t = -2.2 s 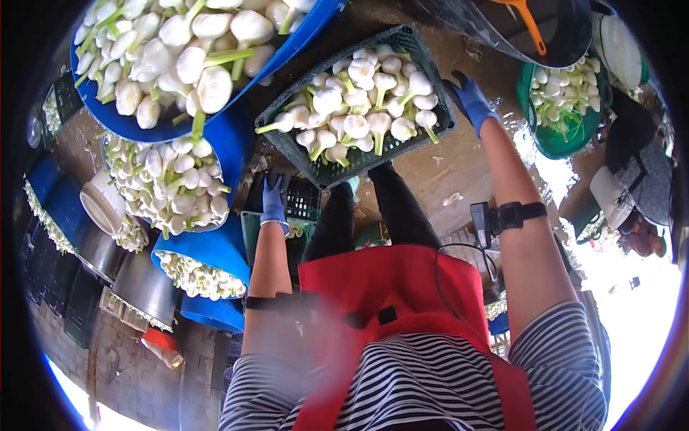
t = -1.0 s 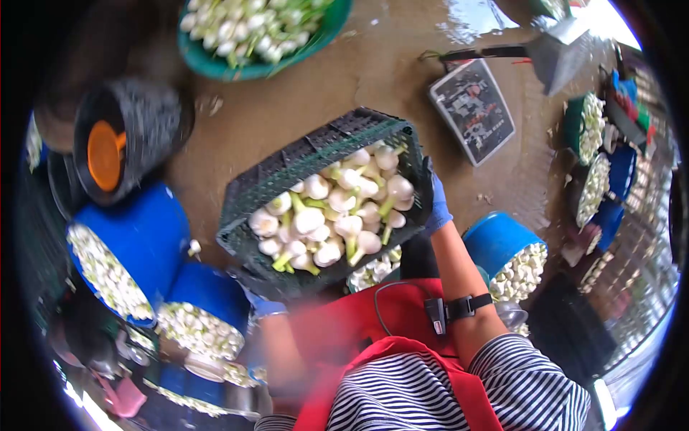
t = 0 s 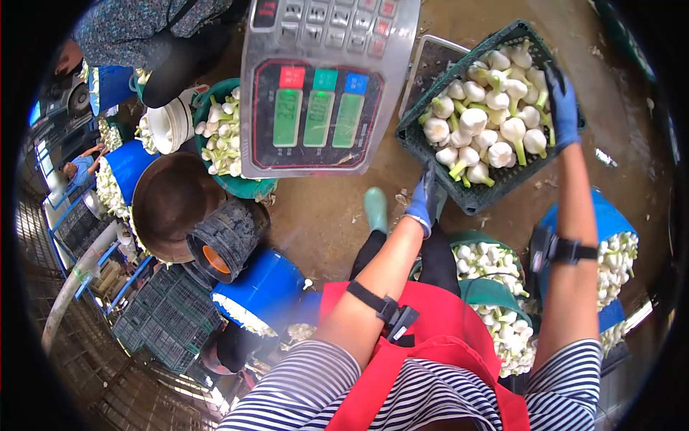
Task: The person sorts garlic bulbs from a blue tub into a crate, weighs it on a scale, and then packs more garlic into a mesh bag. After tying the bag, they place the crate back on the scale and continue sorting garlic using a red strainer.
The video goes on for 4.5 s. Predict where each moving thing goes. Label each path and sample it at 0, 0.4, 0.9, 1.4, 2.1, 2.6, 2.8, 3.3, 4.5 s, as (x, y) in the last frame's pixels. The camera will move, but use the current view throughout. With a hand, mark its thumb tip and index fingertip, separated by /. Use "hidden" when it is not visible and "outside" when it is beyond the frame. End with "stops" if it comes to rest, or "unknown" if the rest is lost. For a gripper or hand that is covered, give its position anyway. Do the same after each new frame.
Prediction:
left hand: (430, 163)/(440, 163) (389, 179)/(389, 173) (440, 188)/(439, 174) (587, 228)/(590, 206) (604, 269)/(606, 261) (610, 273)/(615, 250) (611, 268)/(613, 247) (605, 270)/(600, 251) (553, 196)/(550, 171)
right hand: (548, 73)/(548, 65) (509, 204)/(517, 189) (551, 249)/(567, 240) (601, 275)/(609, 275) (617, 277)/(622, 272) (620, 264)/(625, 255) (626, 251)/(627, 246) (616, 245)/(622, 237) (617, 262)/(622, 254)

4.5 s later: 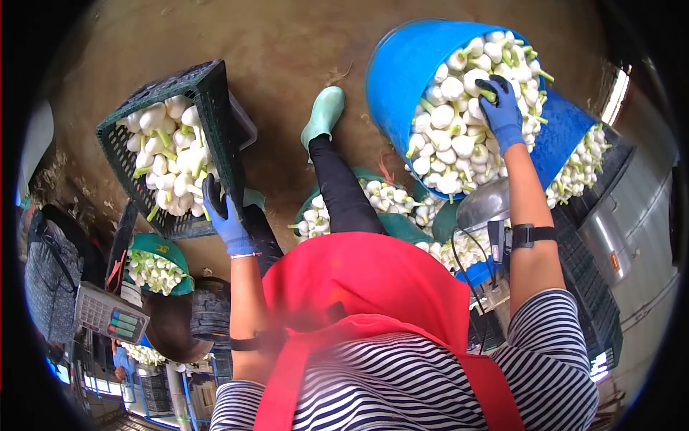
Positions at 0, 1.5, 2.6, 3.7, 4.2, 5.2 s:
white garlic bulb: (477, 82) hidden (203, 258) hidden hidden hidden
large white garlic bulb with green stem: hidden hidden hidden hidden (125, 218) (398, 150)
left hand: (230, 192)/(208, 179) (234, 210)/(224, 197) (224, 257)/(215, 246) (217, 230)/(208, 226) (143, 235)/(137, 232) (205, 238)/(197, 226)
right hand: (482, 98)/(481, 81) (444, 116)/(446, 105) (217, 271)/(193, 242) (453, 153)/(462, 134) (320, 192)/(323, 168) (392, 166)/(410, 135)

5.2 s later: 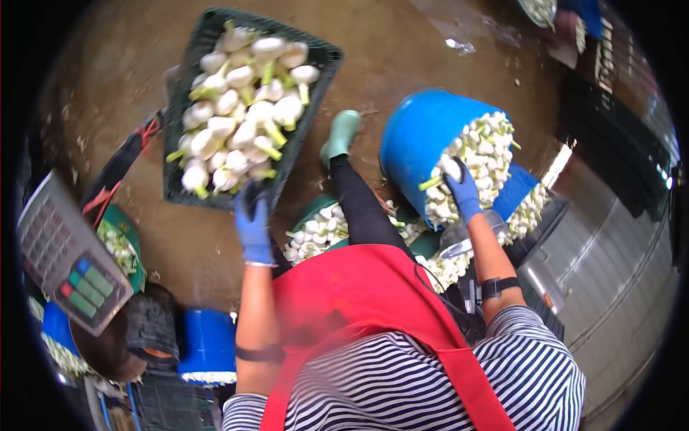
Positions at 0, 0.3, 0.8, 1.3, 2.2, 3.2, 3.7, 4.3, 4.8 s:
green mesh bag: (245, 110) (245, 110) (245, 110) (245, 110) (247, 119) (255, 115) (260, 113) (226, 126) (203, 137)
left hand: (263, 197)/(253, 182) (232, 190)/(212, 180) (236, 122)/(206, 116) (314, 207)/(278, 186) (261, 199)/(263, 179) (269, 217)/(270, 212) (195, 225)/(204, 221) (173, 206)/(175, 201) (156, 223)/(159, 216)
right hand: (445, 177)/(457, 160) (482, 186)/(494, 171) (419, 156)/(419, 136) (378, 164)/(378, 145) (327, 71)/(313, 65) (235, 3)/outside outside (226, 2)/(229, 3) (251, 24)/(248, 19)

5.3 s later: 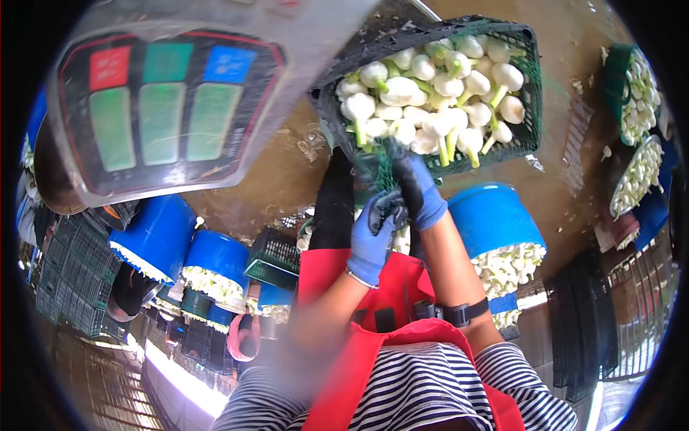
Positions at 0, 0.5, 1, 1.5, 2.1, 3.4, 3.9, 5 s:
green mesh bag: (428, 106) (396, 118) (402, 124) (447, 127) (474, 134) (463, 119) (462, 111) (474, 116)
left hand: (382, 211)/(374, 193) (375, 191)/(385, 196) (412, 176)/(425, 179) (434, 176)/(437, 182) (431, 133)/(446, 134) (428, 143)/(448, 140) (436, 138)/(439, 137) (449, 126)/(450, 131)
right hand: (398, 160)/(389, 154) (445, 215)/(435, 217) (440, 163)/(445, 170) (469, 157)/(476, 136) (460, 186)/(453, 172) (452, 143)/(446, 134) (496, 91)/(494, 63) (487, 129)/(487, 117)

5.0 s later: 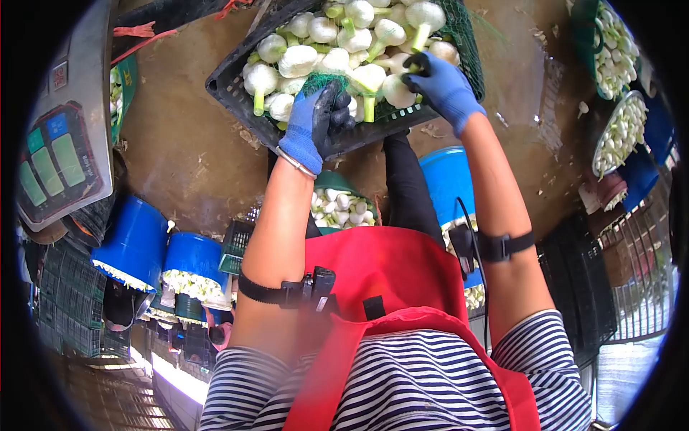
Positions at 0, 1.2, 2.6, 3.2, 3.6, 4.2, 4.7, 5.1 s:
green mesh bag: (347, 61) (361, 48) (354, 67) (334, 66) (332, 66) (348, 59) (344, 57) (331, 62)
left hand: (337, 82)/(340, 88) (373, 59)/(381, 64) (384, 89)/(384, 78) (342, 148)/(374, 146) (349, 74)/(378, 84) (352, 91)/(373, 109) (389, 71)/(413, 87) (384, 71)/(395, 75)
right hand: (405, 80)/(406, 68) (385, 132)/(376, 103) (371, 78)/(405, 49) (352, 93)/(362, 81) (373, 130)/(368, 114) (420, 74)/(417, 46) (390, 130)/(381, 109) (407, 156)/(388, 130)

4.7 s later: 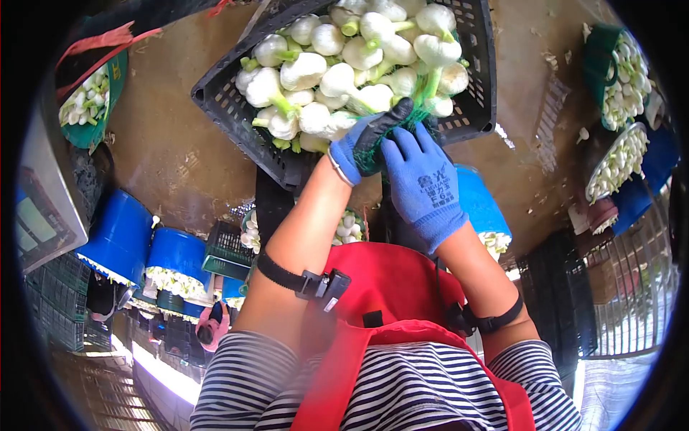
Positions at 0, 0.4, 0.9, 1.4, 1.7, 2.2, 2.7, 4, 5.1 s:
green mesh bag: (351, 78) (335, 79) (356, 99) (375, 68) (370, 63) (393, 34) (335, 82) (334, 81) (327, 84)
green plastic string: hidden hidden hidden (83, 61) (85, 65) (149, 157) (375, 60) (325, 140) (337, 98)
left hand: (400, 98)/(423, 118) (394, 97)/(406, 104) (415, 87)/(437, 83) (386, 102)/(412, 103) (379, 105)/(405, 107) (416, 103)/(437, 103) (390, 105)/(402, 102) (383, 92)/(404, 117) (389, 98)/(405, 117)
right hand: (394, 170)/(387, 146) (413, 213)/(397, 184) (113, 142)/(102, 127) (92, 53)/(87, 53) (96, 57)/(91, 58) (173, 168)/(173, 159) (458, 60)/(448, 39) (284, 210)/(280, 197) (377, 120)/(390, 92)

